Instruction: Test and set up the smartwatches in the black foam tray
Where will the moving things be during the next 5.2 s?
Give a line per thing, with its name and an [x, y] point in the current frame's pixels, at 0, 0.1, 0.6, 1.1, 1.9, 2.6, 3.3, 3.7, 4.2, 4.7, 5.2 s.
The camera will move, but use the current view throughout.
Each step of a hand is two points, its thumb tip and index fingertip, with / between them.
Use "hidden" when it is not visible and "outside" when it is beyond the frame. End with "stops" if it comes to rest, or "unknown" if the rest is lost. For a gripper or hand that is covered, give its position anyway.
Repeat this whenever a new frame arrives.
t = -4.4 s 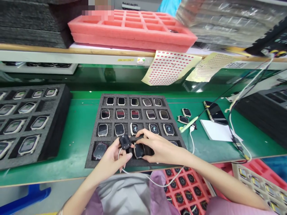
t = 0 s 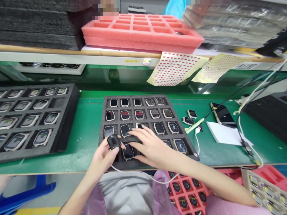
black charging puck with white cable: [113, 142] [112, 141] [115, 139] [119, 143] hidden hidden hidden [89, 144] [83, 147] [100, 148] hidden
silver smartwatch: [128, 152] [127, 153] [123, 140] [120, 140] [121, 148] [123, 150] [127, 153] [129, 151] hidden hidden hidden
left hand: [120, 146]/[120, 138] [117, 145]/[118, 138] [118, 145]/[122, 136] [129, 147]/[131, 140] [129, 150]/[131, 148] [130, 151]/[132, 146] [135, 160]/[132, 148] [97, 146]/[96, 141] [91, 150]/[91, 142] [108, 157]/[110, 146] [117, 151]/[120, 145]
right hand: [138, 156]/[131, 146] [132, 157]/[127, 145] [134, 148]/[126, 137] [132, 146]/[122, 139] [129, 156]/[119, 144] [127, 158]/[121, 144] [130, 158]/[125, 145] [129, 155]/[125, 146] [107, 157]/[106, 144] [110, 158]/[104, 145] [111, 157]/[107, 146]

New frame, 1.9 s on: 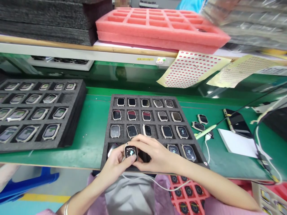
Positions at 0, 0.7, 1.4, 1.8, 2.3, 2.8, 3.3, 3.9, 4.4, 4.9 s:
black charging puck with white cable: hidden hidden hidden [99, 142] [95, 144] [111, 145] hidden hidden hidden hidden
purple smartwatch: [112, 150] [112, 150] [112, 150] [112, 150] [112, 151] [115, 152] [118, 152] [120, 150] [121, 143] [121, 146]
silver smartwatch: [131, 153] [132, 154] [135, 158] [136, 154] hidden hidden hidden [137, 149] stops
left hand: [137, 154]/[138, 152] [138, 155]/[139, 150] [142, 165]/[138, 151] [104, 147]/[103, 141] [98, 150]/[98, 141] [115, 159]/[117, 147] [125, 154]/[126, 148] [125, 149]/[128, 143] [125, 142]/[127, 137] [125, 146]/[126, 140]
right hand: [135, 159]/[127, 147] [134, 162]/[128, 146] [137, 162]/[132, 149] [135, 158]/[131, 148] [112, 157]/[111, 144] [117, 160]/[111, 147] [118, 159]/[114, 147] [122, 159]/[117, 141] [122, 149]/[116, 136] [122, 152]/[116, 139]

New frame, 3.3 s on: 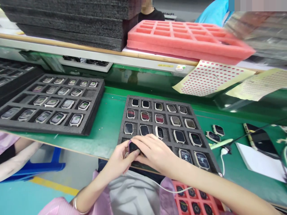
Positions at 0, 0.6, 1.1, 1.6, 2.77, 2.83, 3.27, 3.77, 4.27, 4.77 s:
black charging puck with white cable: hidden hidden hidden hidden [220, 127] [244, 133] [217, 138] stops
purple smartwatch: [134, 147] [136, 144] [137, 139] [137, 141] [133, 144] [132, 144] [130, 150] [135, 144] [140, 138] [143, 137]
silver smartwatch: hidden [149, 149] [149, 149] [149, 149] [149, 149] [149, 149] [149, 149] [146, 150] [166, 132] [161, 134]
left hand: [141, 149]/[141, 144] [142, 145]/[143, 140] [141, 139]/[142, 135] [141, 142]/[141, 138] [133, 145]/[131, 136] [132, 145]/[130, 138] [136, 150]/[133, 144] unknown
right hand: [134, 153]/[130, 142] [137, 154]/[135, 136] [138, 145]/[134, 131] [138, 147]/[134, 134] [246, 147]/[230, 145] [261, 149]/[245, 151] [179, 157]/[173, 150] [145, 158]/[150, 150] [162, 133]/[158, 132] [166, 133]/[157, 122]

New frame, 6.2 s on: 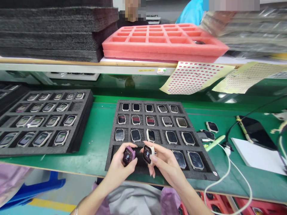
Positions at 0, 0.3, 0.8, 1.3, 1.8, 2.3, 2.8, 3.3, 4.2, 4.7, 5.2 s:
silver smartwatch: [159, 159] [159, 159] [159, 159] [159, 159] [159, 159] [159, 159] [159, 159] [159, 159] [155, 159] [165, 156] [158, 157]
silver smartwatch: [148, 154] [149, 155] [149, 155] [148, 152] [149, 155] [150, 156] [140, 157] stops
left hand: [136, 158]/[135, 147] [135, 159]/[135, 147] [135, 157]/[133, 146] [137, 158]/[133, 140] [130, 154]/[134, 142] [132, 156]/[134, 144] [126, 154]/[128, 143] [126, 152]/[129, 143] [139, 157]/[136, 140] [137, 155]/[134, 142] [136, 156]/[133, 144]
right hand: [150, 156]/[144, 142] [150, 156]/[144, 143] [150, 156]/[144, 142] [152, 152]/[144, 139] [151, 151]/[145, 139] [148, 154]/[145, 141] [142, 163]/[136, 146] [169, 157]/[167, 154] [153, 162]/[152, 149] [163, 153]/[158, 147] [162, 159]/[154, 141]

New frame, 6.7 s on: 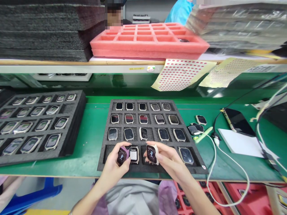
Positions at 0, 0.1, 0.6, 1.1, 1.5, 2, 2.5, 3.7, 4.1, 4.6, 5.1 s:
purple smartwatch: [123, 156] [123, 154] [121, 154] [128, 152] [129, 153] [128, 153] [127, 156] [127, 158] [126, 156] [125, 155] [129, 151]
left hand: [131, 157]/[129, 144] [130, 156]/[128, 143] [129, 155]/[127, 142] [130, 155]/[130, 139] [128, 153]/[131, 140] [133, 155]/[132, 141] [134, 159]/[134, 147] [132, 160]/[134, 145] [131, 159]/[133, 144] [133, 157]/[131, 142] [136, 156]/[131, 137]
right hand: [156, 153]/[148, 142] [156, 154]/[148, 142] [156, 153]/[147, 141] [156, 148]/[147, 138] [154, 149]/[147, 135] [153, 151]/[148, 134] [155, 158]/[149, 147] [152, 158]/[146, 145] [152, 159]/[146, 145] [153, 158]/[147, 144] [155, 150]/[148, 135]

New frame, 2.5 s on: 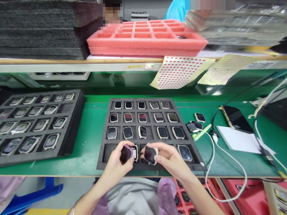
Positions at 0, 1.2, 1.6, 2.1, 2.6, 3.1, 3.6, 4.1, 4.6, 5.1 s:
silver smartwatch: [151, 155] [149, 154] [149, 154] [150, 154] [150, 148] [151, 152] [147, 149] [150, 155] [151, 156] [151, 157]
left hand: [133, 157]/[133, 145] [131, 158]/[134, 144] [131, 157]/[132, 142] [132, 155]/[130, 140] [135, 154]/[130, 135] [129, 151]/[132, 138] [136, 156]/[133, 140] [133, 157]/[133, 143] [134, 159]/[134, 146] [132, 160]/[134, 147]
right hand: [154, 156]/[148, 145] [151, 155]/[145, 143] [151, 157]/[145, 143] [152, 155]/[146, 142] [154, 147]/[147, 133] [151, 149]/[146, 136] [152, 151]/[147, 134] [153, 159]/[147, 145] [156, 161]/[150, 148] [155, 162]/[149, 150]

